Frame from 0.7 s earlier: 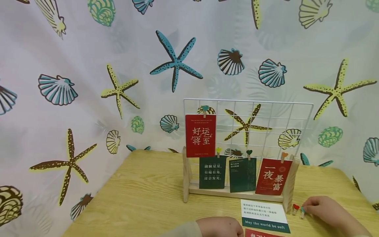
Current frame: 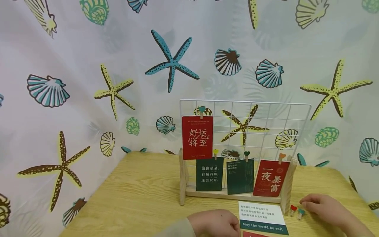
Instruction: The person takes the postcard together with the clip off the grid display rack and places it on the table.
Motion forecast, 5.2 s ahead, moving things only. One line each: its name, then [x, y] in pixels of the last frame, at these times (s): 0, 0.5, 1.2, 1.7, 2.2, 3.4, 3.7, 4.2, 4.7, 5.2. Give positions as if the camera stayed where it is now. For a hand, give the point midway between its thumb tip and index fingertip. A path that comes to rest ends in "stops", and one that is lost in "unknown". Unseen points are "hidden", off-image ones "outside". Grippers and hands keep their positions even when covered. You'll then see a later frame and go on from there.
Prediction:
left hand: [223, 224] [220, 214] [213, 203] [208, 190] [201, 178] [183, 153] [179, 148] [175, 142] [174, 137] [176, 136]
right hand: [278, 193] [275, 186] [264, 182] [252, 174] [243, 162] [215, 132] [207, 123] [197, 116] [192, 111] [190, 110]

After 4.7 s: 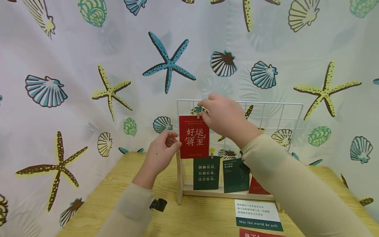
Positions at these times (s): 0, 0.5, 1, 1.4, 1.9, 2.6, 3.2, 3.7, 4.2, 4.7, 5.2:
red postcard reading 好运将至: [194, 137] [194, 137] [194, 137] [194, 138] [193, 138] [193, 141] [196, 148] [198, 153] [203, 159] [205, 166] [207, 171]
teal heart clip: [198, 111] [199, 111] [199, 111] [198, 112] [198, 114] [200, 112] [207, 119] [211, 124] [216, 131] [222, 137] [233, 144]
left hand: [171, 137] [174, 135] [173, 136] [172, 136] [172, 137] [172, 139] [173, 145] [176, 150] [180, 156] [181, 163] [183, 167]
right hand: [189, 111] [187, 110] [187, 111] [187, 110] [187, 112] [190, 111] [195, 117] [200, 121] [205, 127] [211, 132] [220, 139]

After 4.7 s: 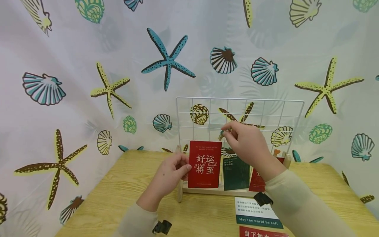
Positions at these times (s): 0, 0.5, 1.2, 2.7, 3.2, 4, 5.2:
red postcard reading 好运将至: [205, 165] [206, 169] [208, 178] [217, 202] [220, 207] [220, 213] [219, 215]
teal heart clip: [221, 135] [233, 142] [251, 158] [302, 180] [304, 189] [300, 201] [300, 209]
left hand: [181, 161] [183, 165] [185, 172] [194, 191] [197, 196] [198, 200] [197, 200]
right hand: [210, 130] [220, 137] [237, 151] [279, 172] [282, 179] [279, 189] [280, 197]

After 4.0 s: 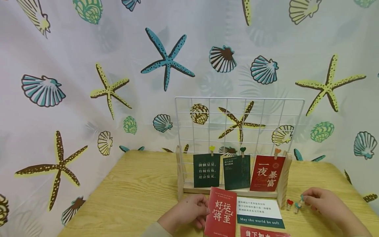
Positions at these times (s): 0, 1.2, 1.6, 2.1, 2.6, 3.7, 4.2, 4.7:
teal heart clip: [301, 200] [302, 208] stops
left hand: [198, 200] [197, 200] [197, 199] [197, 200] [197, 201] [199, 195] [202, 192] [208, 188]
right hand: [281, 188] [281, 196] [281, 195] [281, 195] [282, 197] [278, 186] [276, 182] [274, 176]

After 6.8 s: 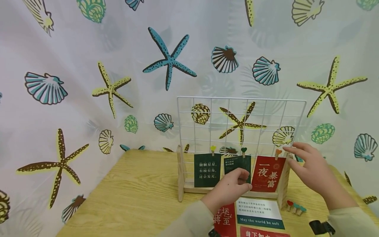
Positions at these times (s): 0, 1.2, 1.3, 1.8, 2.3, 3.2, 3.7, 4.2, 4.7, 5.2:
red postcard reading 一夜暴富: [268, 174] [268, 174] [268, 174] [268, 176] [269, 178] [270, 180] [271, 182] [270, 184] [266, 186] [265, 188]
orange heart clip: [278, 153] [278, 153] [278, 153] [278, 153] [277, 154] [278, 155] [279, 154] [284, 154] [293, 158] [296, 168]
left hand: [234, 174] [240, 170] [240, 170] [243, 172] [243, 173] [243, 174] [243, 174] [242, 175] [239, 176] [237, 179]
right hand: [265, 150] [259, 149] [259, 148] [258, 148] [259, 147] [260, 149] [263, 147] [268, 147] [276, 152] [279, 160]

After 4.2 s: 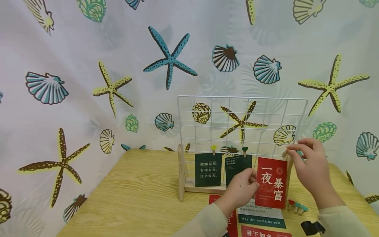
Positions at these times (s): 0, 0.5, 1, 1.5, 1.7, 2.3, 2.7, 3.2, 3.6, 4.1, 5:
red postcard reading 一夜暴富: [271, 183] [268, 186] [266, 188] [261, 191] [259, 193] [245, 198] [231, 199] [221, 200] [210, 200] [200, 202] [193, 210]
orange heart clip: [285, 153] [294, 157] [297, 167] [298, 176] [299, 178] [305, 184] [307, 189] [308, 195] [309, 198] [310, 202] [310, 207]
left hand: [243, 174] [240, 176] [238, 178] [233, 179] [231, 179] [219, 176] [208, 179] [199, 182] [190, 183] [181, 185] [175, 194]
right hand: [269, 146] [277, 151] [280, 159] [279, 165] [279, 168] [283, 174] [286, 176] [286, 181] [286, 185] [287, 188] [286, 192]

